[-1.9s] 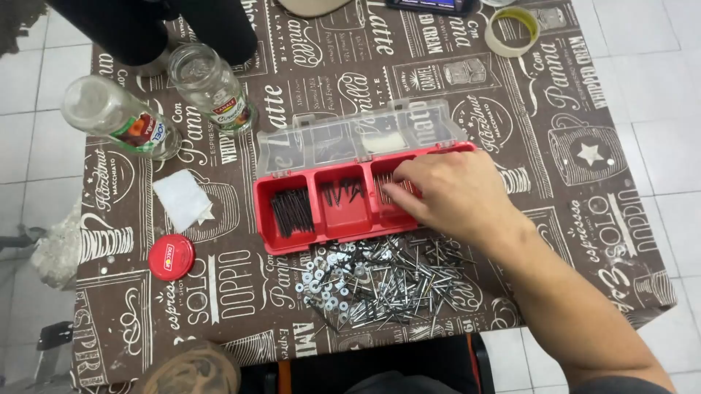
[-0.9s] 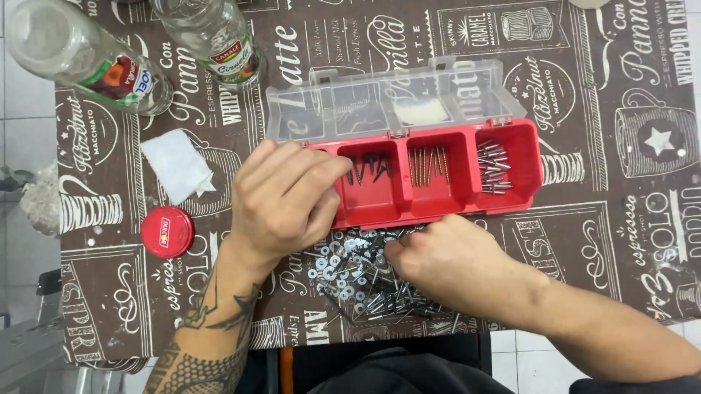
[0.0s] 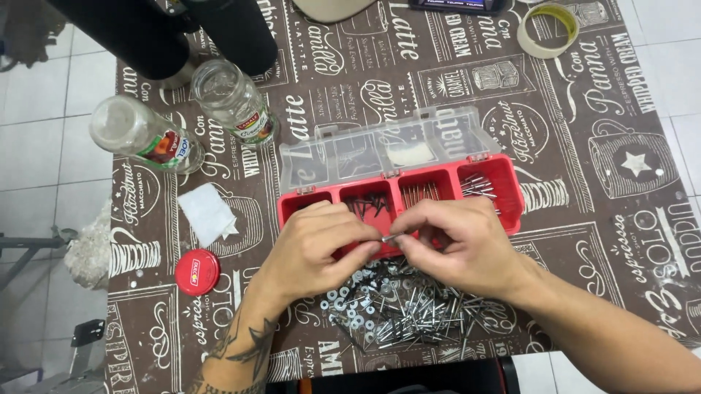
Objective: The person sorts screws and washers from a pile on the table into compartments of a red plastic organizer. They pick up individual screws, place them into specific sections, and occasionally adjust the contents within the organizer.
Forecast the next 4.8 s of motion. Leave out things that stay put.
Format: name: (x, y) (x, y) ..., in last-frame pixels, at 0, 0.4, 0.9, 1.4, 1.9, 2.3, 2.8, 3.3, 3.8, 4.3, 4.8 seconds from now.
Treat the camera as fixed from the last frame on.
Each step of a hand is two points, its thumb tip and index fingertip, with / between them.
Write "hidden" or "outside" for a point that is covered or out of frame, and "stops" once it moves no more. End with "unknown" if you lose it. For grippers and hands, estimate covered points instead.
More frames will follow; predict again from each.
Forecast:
silver nail: (388, 238) (387, 221) (358, 188) (340, 177) (327, 175) (329, 171) (301, 164) (279, 161) (282, 162) (281, 152) (245, 172)
left hand: (377, 244)/(384, 241) (368, 229)/(376, 225) (339, 199)/(342, 195) (326, 189)/(328, 186) (314, 186)/(314, 184) (313, 186)/(312, 180) (287, 177)/(287, 175) (264, 174)/(264, 172) (270, 173)/(269, 170) (253, 160)/(263, 144) (266, 178)/(256, 170)
right hand: (400, 236)/(390, 233) (397, 220)/(391, 216) (418, 189)/(410, 173) (377, 209)/(386, 205) (379, 199)/(386, 203) (473, 178)/(451, 171) (377, 208)/(384, 213) (375, 209)/(388, 219) (374, 229)/(388, 232) (391, 222)/(396, 221) (407, 222)/(396, 222)

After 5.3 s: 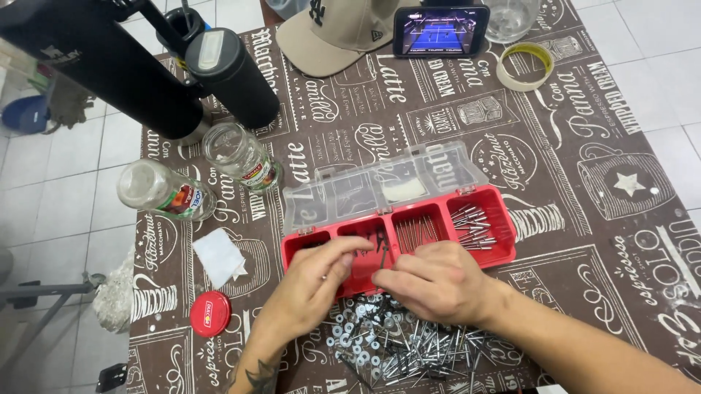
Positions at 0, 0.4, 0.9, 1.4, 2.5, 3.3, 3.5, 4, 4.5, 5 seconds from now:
long black screw: (383, 258) (374, 275) (370, 271) (370, 274) (369, 273) (360, 274) (348, 276) (282, 243) (295, 244) hidden
left hand: (345, 256)/(368, 244) (362, 268)/(371, 241) (363, 269)/(372, 252) (363, 266)/(372, 253) (361, 267)/(370, 254) (363, 286)/(365, 283) (352, 294)/(356, 290) (284, 246)/(288, 246) (227, 209)/(241, 207) (229, 209)/(240, 207)
right hand: (385, 277)/(378, 276) (385, 290)/(374, 290) (385, 290)/(374, 292) (384, 288)/(374, 291) (384, 298)/(373, 292) (369, 288)/(364, 268) (357, 277)/(344, 272) (281, 240)/(281, 246) (297, 247)/(297, 240) (325, 257)/(336, 262)

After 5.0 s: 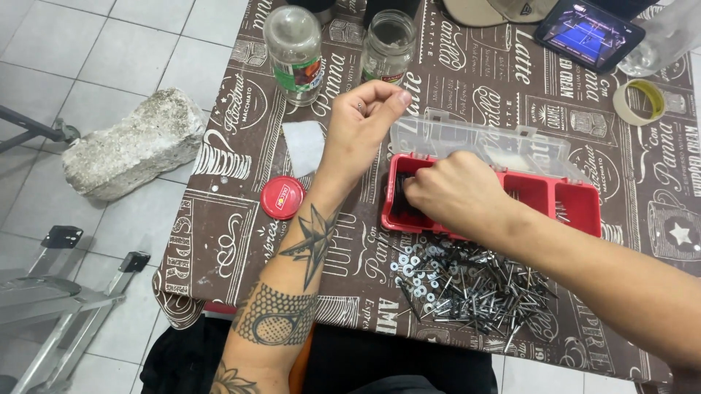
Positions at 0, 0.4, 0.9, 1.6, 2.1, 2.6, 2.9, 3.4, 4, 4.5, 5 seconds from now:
silver nail: hidden hidden hidden hidden hidden (478, 161) (575, 194) (566, 216) hidden hidden hidden
left hand: (408, 95)/(413, 98) (409, 97)/(414, 100) (411, 104)/(413, 102) (393, 97)/(442, 109) (443, 128)/(455, 138) (478, 170)/(476, 173) (470, 152)/(466, 159) (473, 153)/(464, 168) (474, 154)/(464, 174) (466, 147)/(456, 165) (465, 145)/(454, 163)
right hand: (427, 189)/(433, 198) (429, 183)/(423, 171) (412, 180)/(415, 177) (421, 134)/(413, 131) (447, 136)/(442, 133) (485, 164)/(489, 160) (588, 196)/(590, 195) (563, 230)/(563, 214) (570, 225)/(546, 201) (501, 207)/(489, 198) (481, 190)/(479, 188)

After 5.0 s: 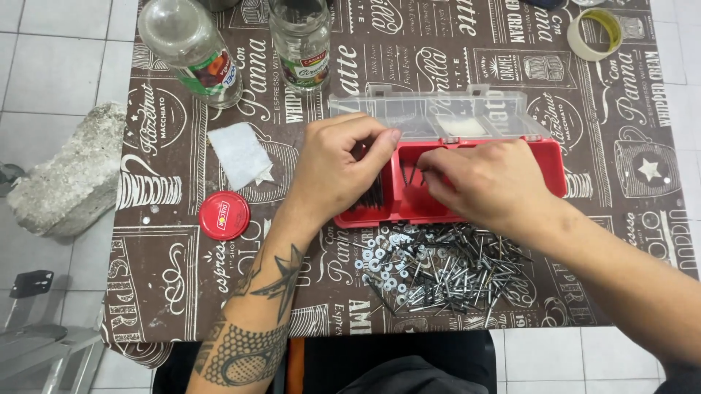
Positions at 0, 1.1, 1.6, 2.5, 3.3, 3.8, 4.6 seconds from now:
short black screw: hidden (572, 93) (581, 133) stops
silver nail: hidden hidden hidden hidden (487, 216) (461, 202) (477, 202)
left hand: (396, 130)/(391, 152) (412, 142)/(411, 154) (421, 149)/(418, 162) (453, 182)/(424, 195) (461, 203)/(448, 210) (456, 200)/(449, 202) (474, 209)/(473, 197)
right hand: (432, 170)/(430, 169) (577, 95)/(567, 91) (618, 111)/(609, 112) (459, 229)/(476, 229) (490, 213)/(486, 213) (479, 206)/(478, 209) (476, 217)/(478, 195)

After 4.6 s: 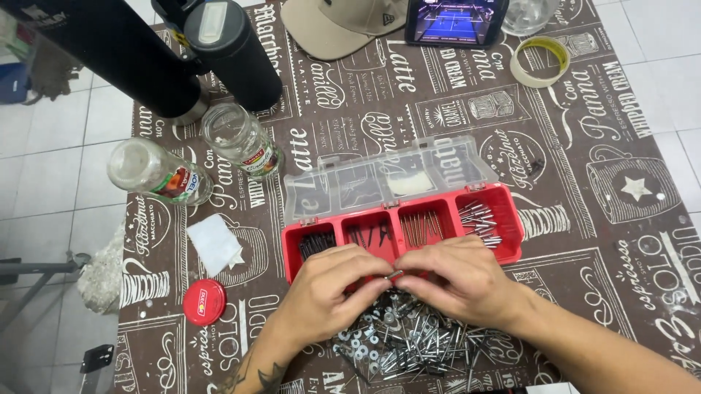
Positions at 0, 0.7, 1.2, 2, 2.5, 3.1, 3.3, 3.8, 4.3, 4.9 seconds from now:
right hand: (397, 289)/(397, 266) (399, 270)/(396, 261) stops

